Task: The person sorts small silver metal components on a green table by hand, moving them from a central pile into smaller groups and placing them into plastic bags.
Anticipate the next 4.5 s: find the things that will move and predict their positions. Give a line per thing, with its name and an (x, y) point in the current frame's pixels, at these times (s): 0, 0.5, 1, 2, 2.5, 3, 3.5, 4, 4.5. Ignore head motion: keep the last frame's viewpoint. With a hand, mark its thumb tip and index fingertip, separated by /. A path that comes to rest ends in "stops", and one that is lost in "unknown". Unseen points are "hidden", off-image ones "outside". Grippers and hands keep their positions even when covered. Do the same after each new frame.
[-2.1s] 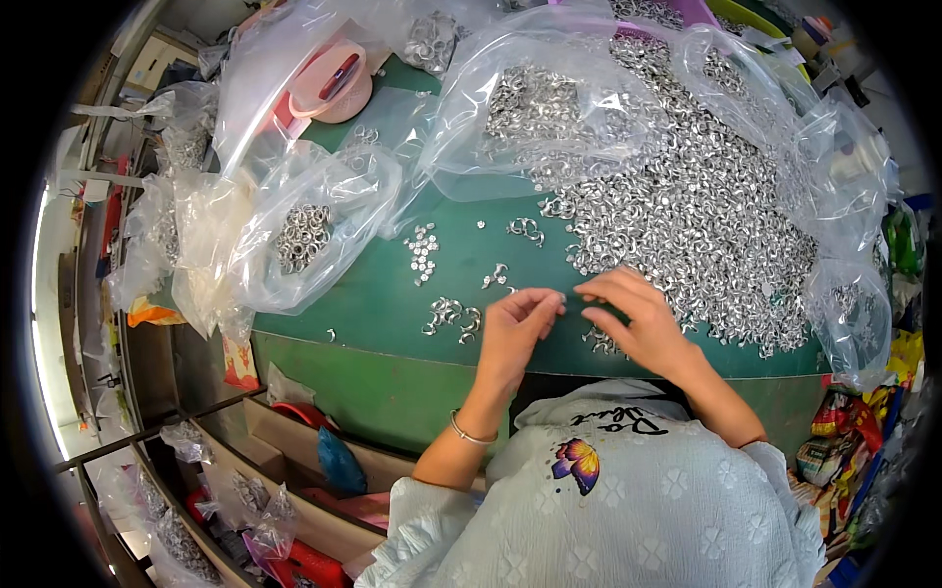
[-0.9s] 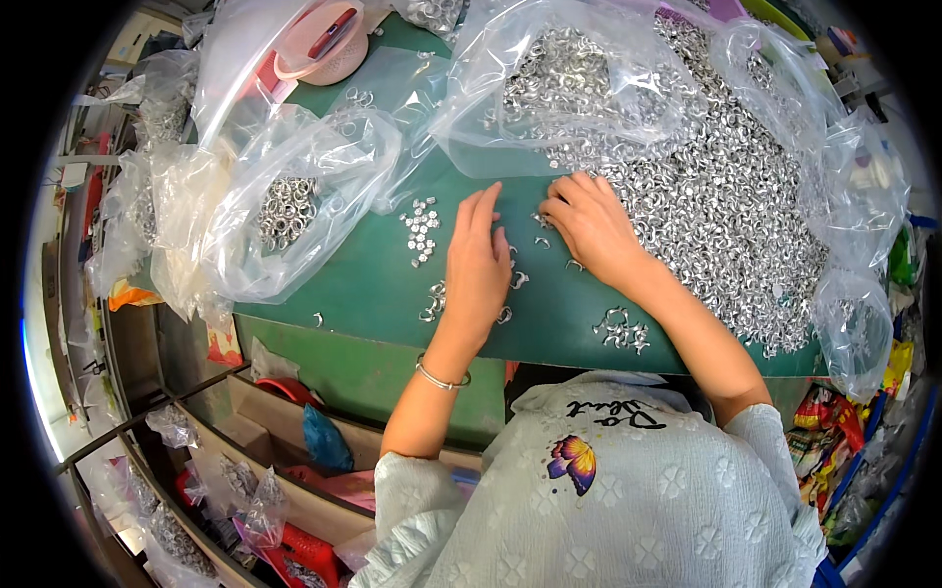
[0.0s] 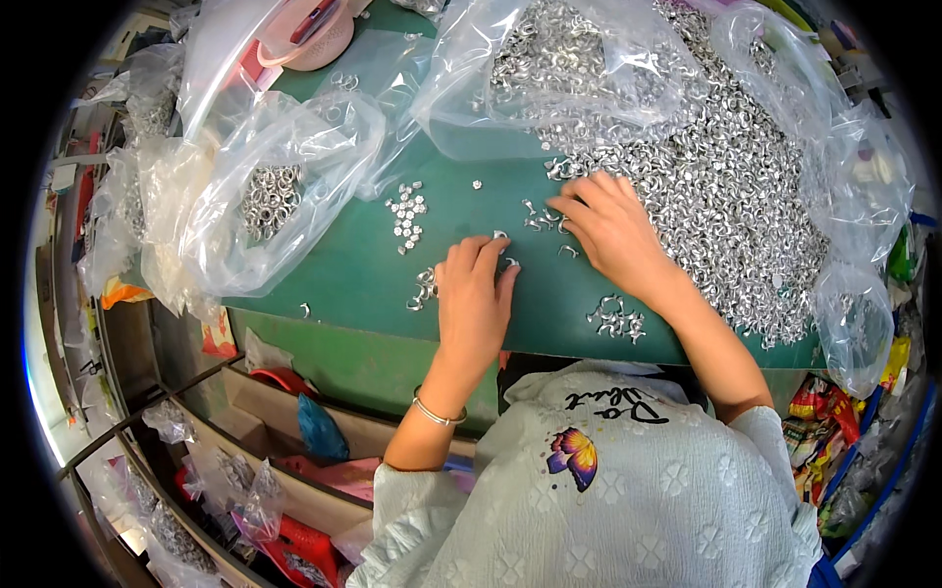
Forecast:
left hand: (507, 270)/(504, 240) (510, 272)/(503, 239) (582, 320)/(597, 295) (487, 240)/(479, 202) (466, 226)/(463, 205) (453, 217)/(450, 204) (464, 233)/(460, 214) (481, 239)/(476, 232) (494, 266)/(494, 252)
right hand: (570, 224)/(557, 206) (595, 269)/(600, 257) (597, 250)/(590, 229) (543, 247)/(533, 216) (516, 224)/(503, 203) (508, 202)/(510, 182) (529, 175)/(534, 162) (515, 212)/(513, 201) (478, 211)/(468, 183)

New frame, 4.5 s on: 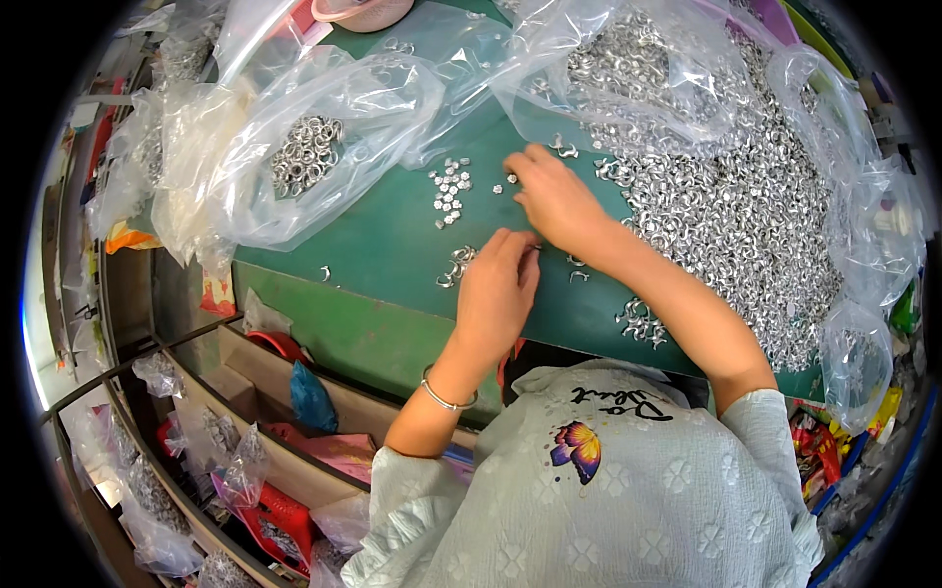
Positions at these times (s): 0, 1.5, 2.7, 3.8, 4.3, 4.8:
bunch of curved silver pieces: (456, 266) (456, 266) (456, 266) (491, 271) (491, 276) (459, 271)
left hand: (529, 253)/(532, 239) (545, 259)/(544, 240) (462, 233)/(462, 222) (524, 279)/(515, 257) (482, 283)/(484, 273) (511, 276)/(484, 242)
right hand: (517, 198)/(511, 168) (606, 240)/(581, 216) (536, 288)/(533, 263) (619, 285)/(621, 276) (569, 207)/(560, 169) (570, 217)/(561, 180)

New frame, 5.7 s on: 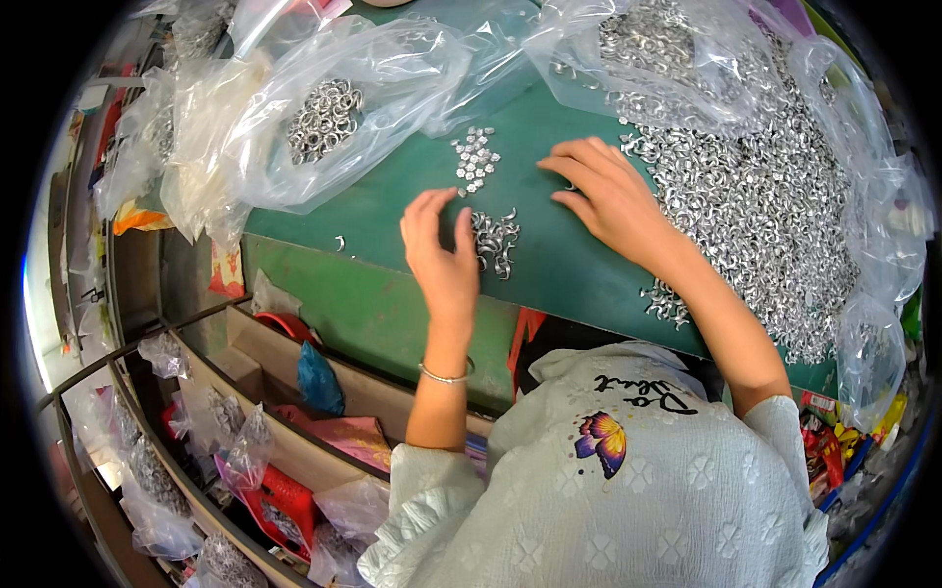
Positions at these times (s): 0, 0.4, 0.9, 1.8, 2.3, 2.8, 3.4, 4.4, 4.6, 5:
left hand: (470, 215)/(458, 192) (470, 179)/(466, 160) (534, 281)/(534, 263) (549, 203)/(565, 174) (539, 182)/(538, 155) (580, 230)/(583, 201) (542, 213)/(542, 182) (533, 197)/(541, 164) (531, 196)/(536, 163) (537, 196)/(540, 175)
right hand: (562, 200)/(547, 167) (520, 218)/(509, 206) (642, 284)/(642, 277) (613, 193)/(612, 152) (628, 223)/(620, 187) (633, 203)/(635, 188) (569, 196)/(564, 171) (656, 215)/(649, 188) (619, 161)/(615, 138) (639, 165)/(641, 151)

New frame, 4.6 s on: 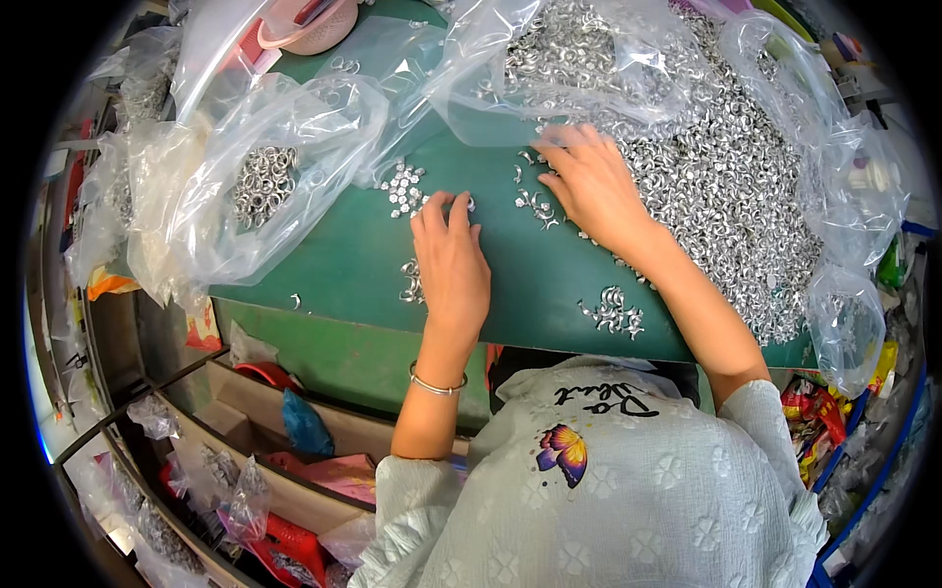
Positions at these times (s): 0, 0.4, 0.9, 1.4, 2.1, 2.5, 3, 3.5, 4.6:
left hand: (470, 229)/(469, 197) (475, 229)/(475, 208) (485, 236)/(479, 209) (489, 240)/(478, 202) (501, 235)/(487, 202) (505, 244)/(486, 206) (492, 223)/(481, 199) (520, 234)/(523, 202) (522, 234)/(519, 206)
right hand: (553, 180)/(546, 158) (575, 180)/(575, 166) (584, 168)/(582, 162) (525, 229)/(518, 218) (580, 171)/(579, 161) (527, 225)/(524, 202) (561, 182)/(558, 159) (561, 212)/(559, 204) (551, 195)/(550, 180)

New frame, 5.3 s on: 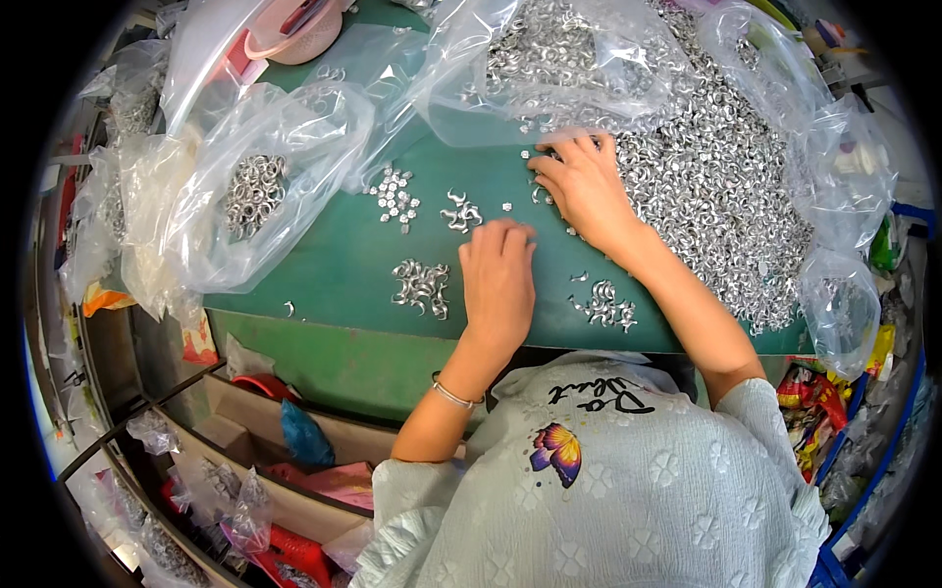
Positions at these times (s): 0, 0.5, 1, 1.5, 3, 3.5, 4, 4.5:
bunch of curved silver pieces: (421, 287) (421, 287) (421, 287) (421, 287) (402, 279) (421, 285) stops
left hand: (529, 246)/(526, 235) (516, 243)/(517, 228) (556, 288)/(563, 269) (535, 224)/(533, 215) (481, 272)/(472, 252) (496, 248)/(482, 222) (515, 277)/(508, 253) (490, 288)/(485, 274)
right hand: (549, 182)/(535, 165) (548, 205)/(549, 199) (549, 207)/(549, 197) (564, 194)/(560, 167) (548, 225)/(541, 209) (529, 254)/(525, 236) (549, 222)/(538, 208) (542, 246)/(535, 229)

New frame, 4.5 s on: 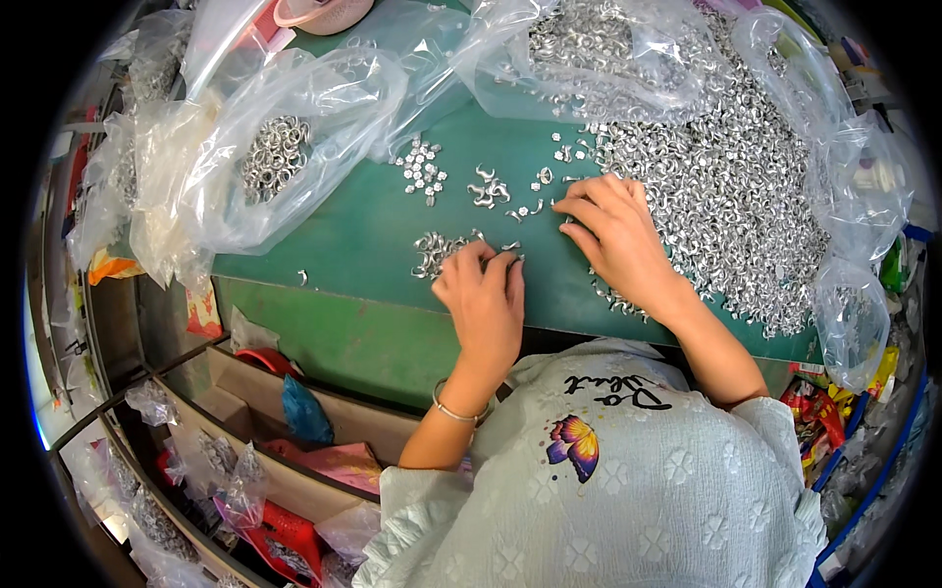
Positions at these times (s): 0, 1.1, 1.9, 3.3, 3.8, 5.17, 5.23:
left hand: (512, 268)/(509, 253) (537, 267)/(544, 240) (547, 270)/(557, 243) (580, 292)/(592, 263) (547, 229)/(540, 200) (582, 164)/(586, 144) (588, 183)/(594, 164)
right hand: (569, 229)/(564, 211) (565, 225)/(556, 209) (573, 232)/(577, 226) (595, 204)/(593, 194) (604, 200)/(603, 170) (673, 220)/(675, 215) (667, 238)/(670, 234)

